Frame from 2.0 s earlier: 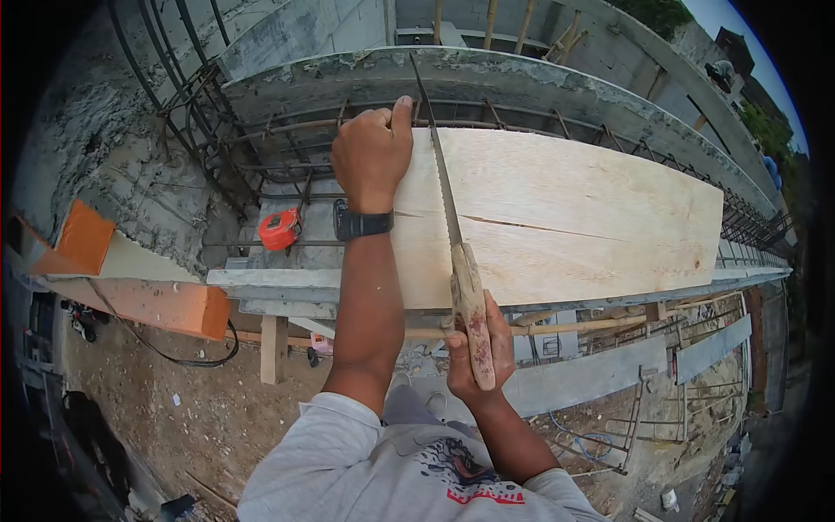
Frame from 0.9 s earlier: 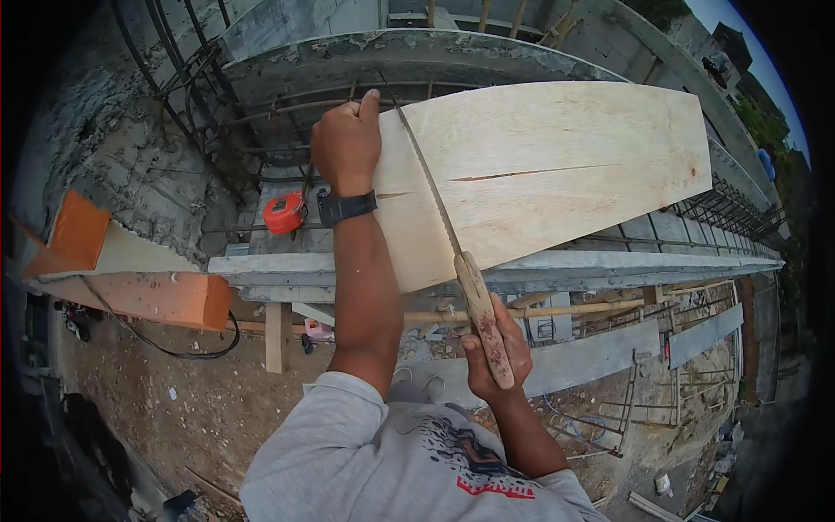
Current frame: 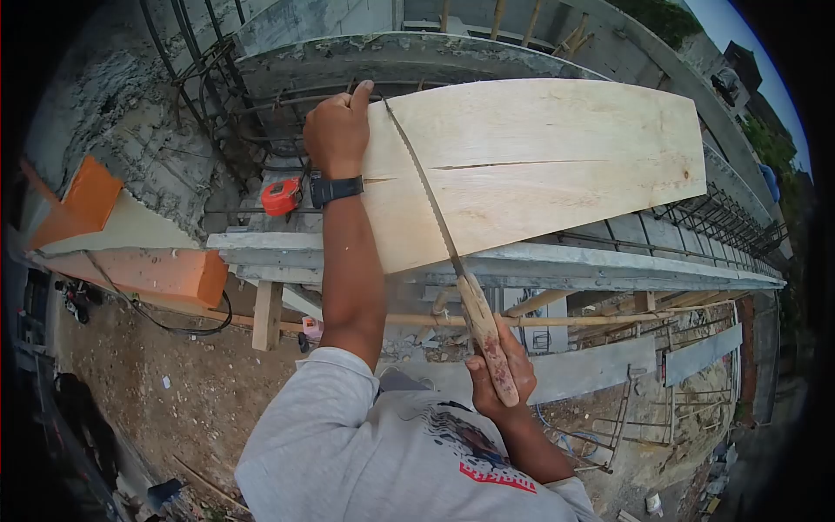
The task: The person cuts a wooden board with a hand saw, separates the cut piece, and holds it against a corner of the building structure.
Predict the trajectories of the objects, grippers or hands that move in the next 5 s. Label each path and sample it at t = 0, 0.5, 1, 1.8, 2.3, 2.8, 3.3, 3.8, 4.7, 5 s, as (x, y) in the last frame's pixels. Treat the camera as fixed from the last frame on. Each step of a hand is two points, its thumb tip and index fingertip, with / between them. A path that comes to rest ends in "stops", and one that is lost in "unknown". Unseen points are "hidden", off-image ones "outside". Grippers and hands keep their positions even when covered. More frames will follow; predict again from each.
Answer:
hand saw with wooden handle: (459, 268) (433, 222) (458, 270) (453, 253) (426, 212) (450, 273) (449, 254) (435, 215) (437, 258) (442, 254)
large plywood board: (535, 167) (537, 161) (532, 159) (537, 161) (540, 165) (537, 159) (540, 166) (547, 166) (517, 152) (519, 151)
left hand: (369, 88)/(354, 120) (367, 85)/(354, 118) (362, 83)/(351, 118) (364, 83)/(354, 113) (365, 85)/(357, 116) (357, 85)/(348, 119) (364, 86)/(354, 117) (374, 80)/(361, 116) (349, 101)/(347, 123) (346, 99)/(344, 120)
right hand: (466, 355)/(497, 317) (434, 299)/(462, 257) (461, 358)/(485, 326) (462, 333)/(490, 299) (430, 289)/(459, 243) (458, 360)/(484, 321) (453, 333)/(479, 298) (447, 300)/(474, 259) (439, 344)/(466, 312) (452, 343)/(474, 309)

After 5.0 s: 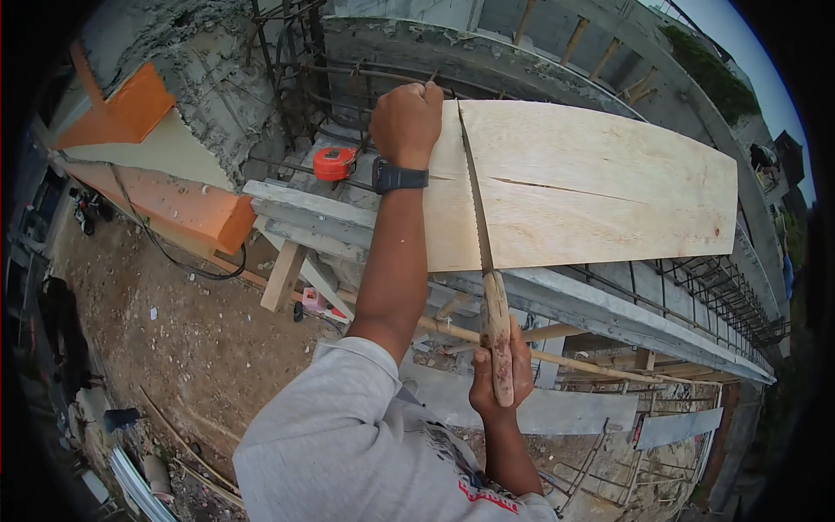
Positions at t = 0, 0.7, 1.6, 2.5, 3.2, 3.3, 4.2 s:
hand saw with wooden handle: (488, 264) (495, 284) (482, 245) (432, 263) (462, 328) (463, 340) (449, 319)
large plywood board: (581, 187) (588, 194) (588, 187) (416, 151) (459, 183) (453, 192) (433, 210)
left hand: (432, 88)/(423, 107) (439, 84)/(429, 105) (426, 85)/(413, 110) (279, 212)/(281, 224) (387, 326)/(376, 314) (395, 331)/(386, 319) (407, 324)/(389, 313)
right hand: (474, 352)/(503, 325) (484, 379)/(512, 352) (486, 328)/(515, 294) (492, 330)/(499, 281) (526, 350)/(506, 307) (521, 358)/(503, 319) (511, 337)/(500, 309)

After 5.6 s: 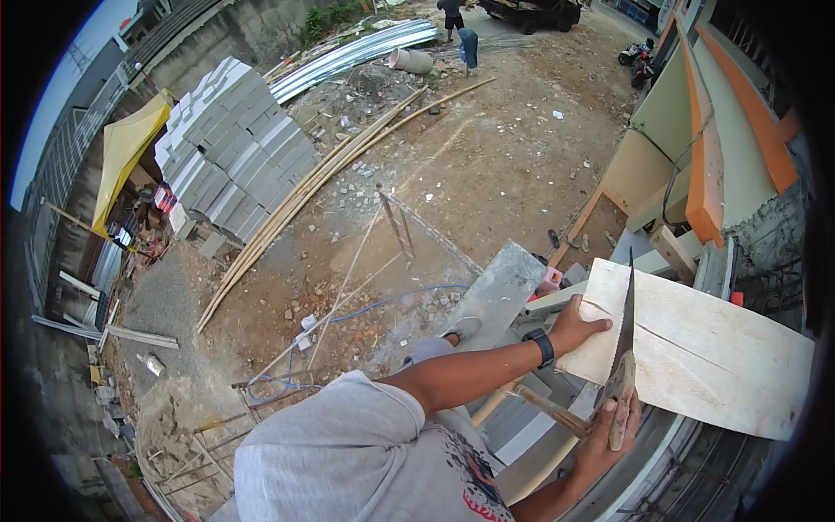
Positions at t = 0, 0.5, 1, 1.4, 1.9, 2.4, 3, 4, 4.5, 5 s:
hand saw with wooden handle: (626, 350) (607, 340) (603, 341) (604, 339) (601, 337) (605, 341) (640, 357) (637, 382) (643, 379) (672, 338)
large plywood board: (698, 355) (686, 343) (686, 342) (687, 341) (685, 342) (693, 347) (718, 383) (721, 380) (729, 381) (739, 365)
left hand: (608, 324)/(594, 302) (589, 317)/(576, 294) (587, 317)/(570, 295) (588, 318)/(566, 280) (584, 311)/(575, 295) (595, 308)/(592, 301) (627, 331)/(624, 319) (640, 320)/(633, 295) (646, 314)/(643, 297) (661, 305)/(654, 279)
right hand: (615, 399)/(630, 388) (596, 389)/(613, 377) (592, 391)/(613, 377) (593, 389)/(610, 377) (586, 386)/(612, 373) (577, 394)/(606, 380) (611, 402)/(635, 394) (596, 434)/(629, 424) (597, 427)/(630, 419) (628, 394)/(657, 385)

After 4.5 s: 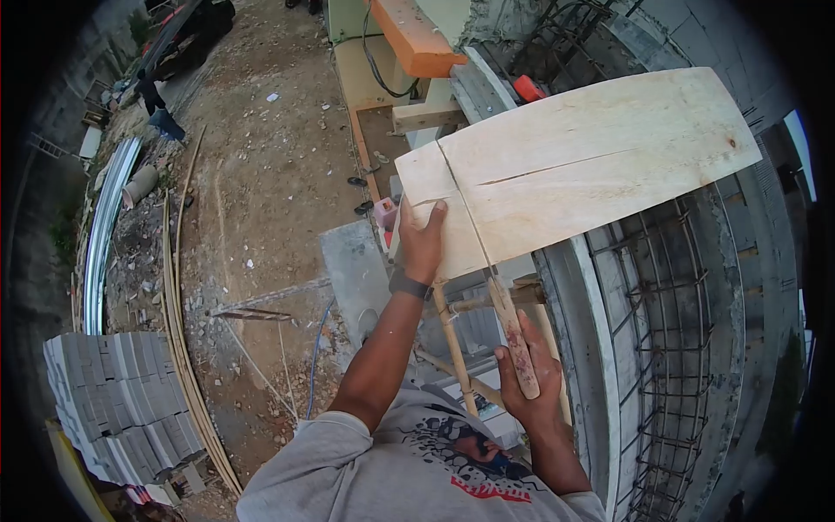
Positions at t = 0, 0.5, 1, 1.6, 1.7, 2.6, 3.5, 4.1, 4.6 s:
hand saw with wooden handle: (491, 271) (476, 213) (513, 277) (490, 208) (511, 271) (491, 172) (509, 222) (502, 204) (490, 196)
large plywood board: (587, 159) (582, 141) (602, 138) (601, 133) (597, 129) (600, 110) (591, 102) (593, 94) (583, 105)
left hand: (442, 202)/(426, 190) (442, 188)/(415, 172) (443, 160)/(430, 156) (445, 141)/(435, 142) (438, 136)/(428, 139) (452, 130)/(441, 132) (443, 114)/(434, 121) (443, 94)/(434, 99) (443, 121)/(431, 125)
right hand: (497, 351)/(518, 314) (490, 301)/(509, 262) (521, 355)/(544, 323) (490, 288)/(513, 252) (506, 354)/(535, 322) (493, 261)/(518, 224) (513, 312)/(539, 279) (504, 288)/(533, 250) (491, 270)/(515, 239)

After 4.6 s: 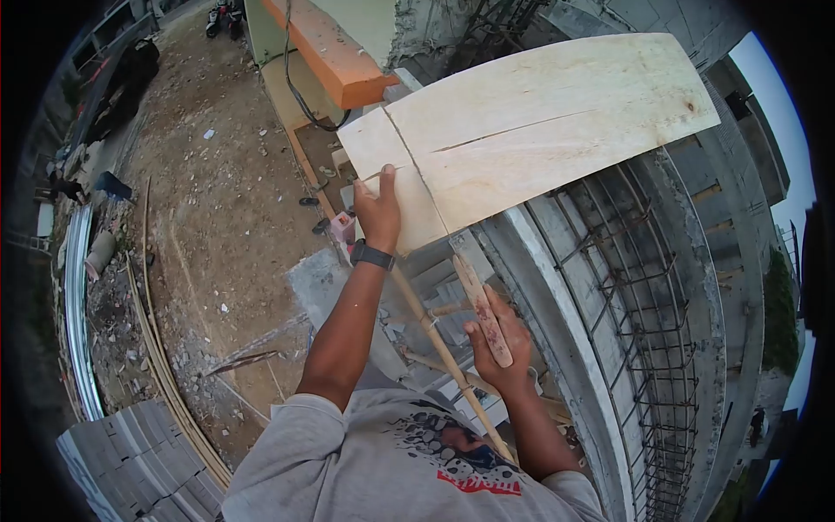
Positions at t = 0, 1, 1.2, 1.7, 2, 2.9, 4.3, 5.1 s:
hand saw with wooden handle: (453, 251) (474, 286) (448, 216) (451, 248) (454, 234) (465, 270) (651, 328) (607, 352)
large plywood board: (532, 121) (531, 98) (535, 103) (535, 112) (550, 128) (575, 166) (558, 142) (549, 150)
left hand: (388, 168)/(376, 171) (378, 126)/(372, 128) (391, 148)/(384, 150) (378, 141)/(377, 146) (392, 151)/(389, 159) (417, 173)/(413, 179) (401, 160)/(392, 159) (393, 183)/(406, 181)
right hand: (467, 324)/(485, 290) (491, 366)/(516, 333) (467, 292)/(486, 257) (471, 333)/(493, 297) (464, 301)/(486, 267) (468, 343)/(495, 309) (641, 458)/(651, 417) (676, 370)/(674, 377)

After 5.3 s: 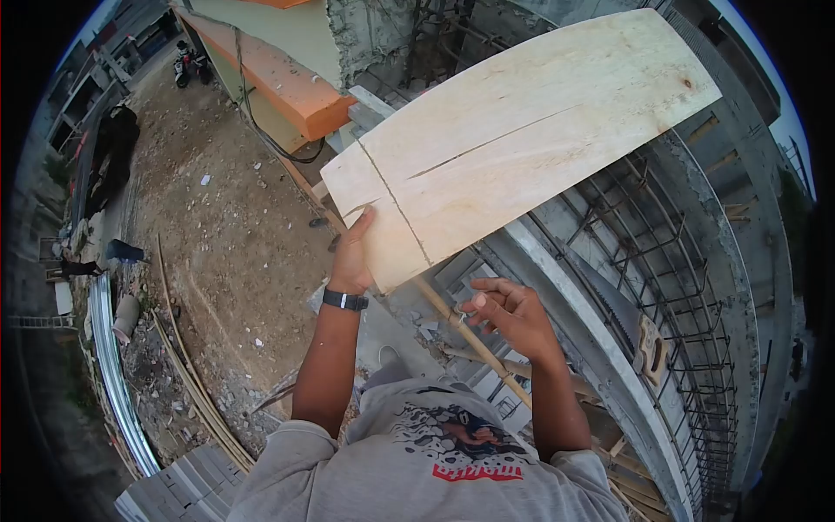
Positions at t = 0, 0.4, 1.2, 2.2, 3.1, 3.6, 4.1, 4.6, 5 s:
large plywood board: (524, 133) (518, 133) (544, 137) (749, 261) (662, 269) (663, 259) stops
small plywood piece: hidden hidden (381, 219) (414, 254) (406, 265) (310, 165) (309, 161) (311, 158) (306, 155)
left hand: (369, 209)/(386, 202) (403, 256)/(409, 242) (397, 264)/(409, 254) (437, 294)/(439, 288) (425, 300)/(407, 284) (301, 190)/(291, 165) (284, 179)/(285, 158) (278, 168)/(281, 166) (274, 164)/(277, 161)
right hand: (476, 297)/(475, 290) (426, 250)/(428, 249) (446, 224)/(449, 217) (777, 385)/(771, 381) (744, 372)/(753, 369) (691, 260)/(705, 245) (421, 167)/(443, 139) (424, 167)/(451, 150) (426, 167)/(451, 152)

